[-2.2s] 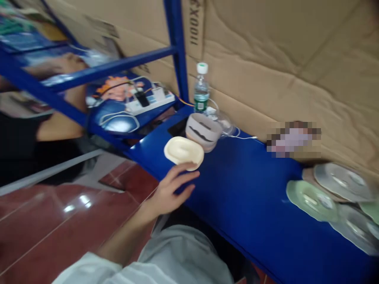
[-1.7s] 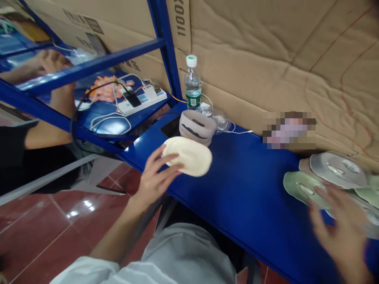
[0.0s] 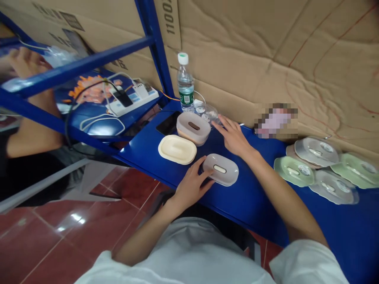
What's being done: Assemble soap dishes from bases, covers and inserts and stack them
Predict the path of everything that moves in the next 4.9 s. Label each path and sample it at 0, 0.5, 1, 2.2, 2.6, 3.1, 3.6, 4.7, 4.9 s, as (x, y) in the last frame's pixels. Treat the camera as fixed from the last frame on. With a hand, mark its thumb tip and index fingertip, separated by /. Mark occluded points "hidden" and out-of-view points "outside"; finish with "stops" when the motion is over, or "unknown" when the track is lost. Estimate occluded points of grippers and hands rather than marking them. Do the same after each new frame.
gray slotted insert: (221, 170) (220, 171) (220, 168) (346, 183) stops
clear cover with sticker: hidden (215, 115) (221, 166) (350, 180) stops
cream soap dish base: (177, 149) (177, 149) (177, 149) (177, 149) (177, 149) (180, 148) (222, 175) (226, 182) (227, 181)
gray slotted insert: (194, 126) (194, 126) (194, 126) (194, 126) (194, 126) (194, 126) (194, 126) (242, 160) (226, 178)
clear cover with sticker: hidden hidden (212, 117) (212, 117) (212, 117) (211, 115) (249, 149) (252, 145) (252, 145)
left hand: (212, 180)/(214, 172) (211, 183)/(213, 173) (213, 180)/(208, 155) (218, 185)/(223, 180) (217, 186)/(224, 181) (172, 163)/(179, 157) (213, 187)/(222, 185) (219, 193)/(223, 171) (217, 190)/(226, 174)
right hand: (225, 136)/(213, 125) (215, 119)/(219, 109) (227, 186)/(226, 168) (351, 205)/(376, 192) (250, 196)/(240, 188) (212, 124)/(211, 116) (255, 164)/(252, 156) (248, 180)/(247, 168) (237, 199)/(229, 188)

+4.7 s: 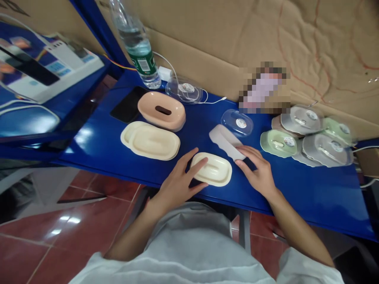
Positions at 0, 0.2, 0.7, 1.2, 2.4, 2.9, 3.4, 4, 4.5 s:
gray slotted insert: (227, 142) (211, 165) (215, 169) (215, 164) (218, 156) (291, 139) (296, 140) stops
clear cover with sticker: (237, 122) (237, 122) (235, 125) (238, 132) (220, 155) (294, 136) (300, 138) stops
cream soap dish base: (155, 142) (155, 142) (155, 142) (155, 142) (155, 142) (155, 142) (156, 142) (218, 157) (227, 160)
pink slotted insert: (162, 110) (162, 110) (162, 110) (162, 110) (162, 110) (162, 110) (162, 110) (163, 111) (220, 127)
left hand: (205, 181)/(206, 159) (203, 179)/(209, 161) (205, 182)/(212, 169) (200, 179)/(212, 173) (202, 174)/(198, 152) (196, 169)/(200, 159) (160, 159)/(159, 148) (171, 132)/(176, 120) (227, 159)/(234, 142)
right hand: (235, 163)/(233, 151) (224, 185)/(215, 175) (239, 139)/(236, 126) (223, 190)/(212, 175) (224, 172)/(215, 159) (291, 154)/(298, 138) (258, 152)/(261, 133) (220, 173)/(217, 155) (236, 156)/(235, 141)

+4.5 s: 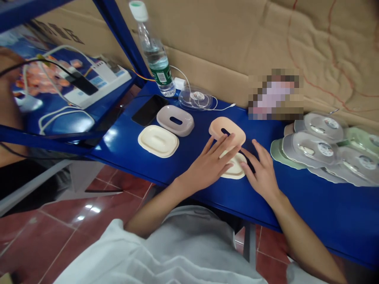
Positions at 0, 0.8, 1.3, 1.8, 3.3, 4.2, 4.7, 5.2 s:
cream soap dish base: (233, 166) (219, 174) (228, 154) (222, 153) hidden hidden hidden hidden
pink slotted insert: (227, 133) (217, 158) (229, 153) (222, 153) (224, 157) (235, 149) hidden hidden
clear cover with sticker: (195, 98) (195, 98) (195, 98) (195, 98) (224, 156) (237, 147) hidden hidden
cream soap dish base: (158, 141) (158, 141) (158, 141) (158, 141) (158, 141) (193, 154) (189, 150) (196, 153)
left hand: (232, 165)/(240, 149) (211, 174)/(219, 163) (200, 166)/(208, 153) (189, 115)/(193, 101) (215, 173)/(217, 150) (192, 171)/(197, 168) (190, 166)/(194, 162) (192, 172)/(198, 166)
right hand: (243, 163)/(242, 148) (224, 179)/(217, 171) (234, 171)/(229, 160) (232, 170)/(223, 161) (233, 173)/(233, 160) (233, 163)/(240, 143) unknown

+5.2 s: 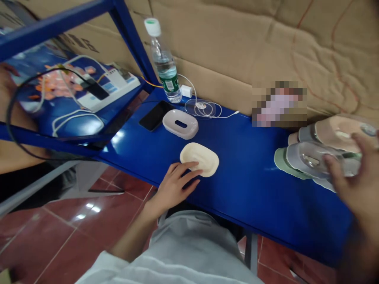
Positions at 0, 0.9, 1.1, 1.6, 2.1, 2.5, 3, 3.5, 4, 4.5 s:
cream soap dish base: (200, 159) (215, 156) (214, 157) (213, 157) hidden hidden hidden hidden hidden hidden
gray slotted insert: (181, 124) (215, 156) (214, 157) (214, 157) (214, 159) (216, 164) stops
clear cover with sticker: (199, 107) (199, 107) (199, 107) (204, 111) (216, 156) (216, 160) stops
left hand: (196, 178)/(202, 172) (207, 171)/(215, 163) (200, 167)/(208, 155) (197, 118)/(200, 107) (203, 170)/(213, 159) (203, 172)/(208, 160) (205, 175)/(209, 163) (205, 174)/(210, 161) (206, 175)/(212, 161) (206, 177)/(207, 165)

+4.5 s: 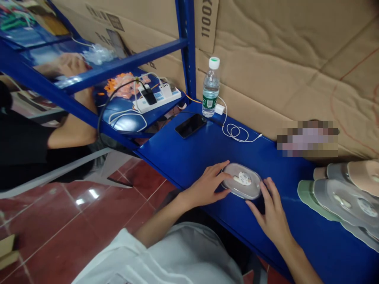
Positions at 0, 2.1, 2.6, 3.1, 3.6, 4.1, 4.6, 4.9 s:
gray slotted insert: (346, 200) (346, 200) (346, 200) (333, 195) (249, 191) (242, 177) (238, 178) (237, 173)
clear cover with sticker: (353, 199) (353, 199) (353, 199) (340, 194) (252, 187) (245, 169) (235, 139) (231, 136)
gray slotted insert: (241, 181) hidden outside outside outside hidden hidden hidden
clear cover with sticker: (242, 179) hidden outside outside outside hidden hidden hidden
left hand: (229, 192)/(232, 181) (254, 178)/(256, 178) (249, 173)/(250, 174) (259, 192)/(264, 189) (250, 209)/(252, 178) (240, 180)/(241, 159) (229, 151)/(230, 130) (235, 195)/(242, 176)

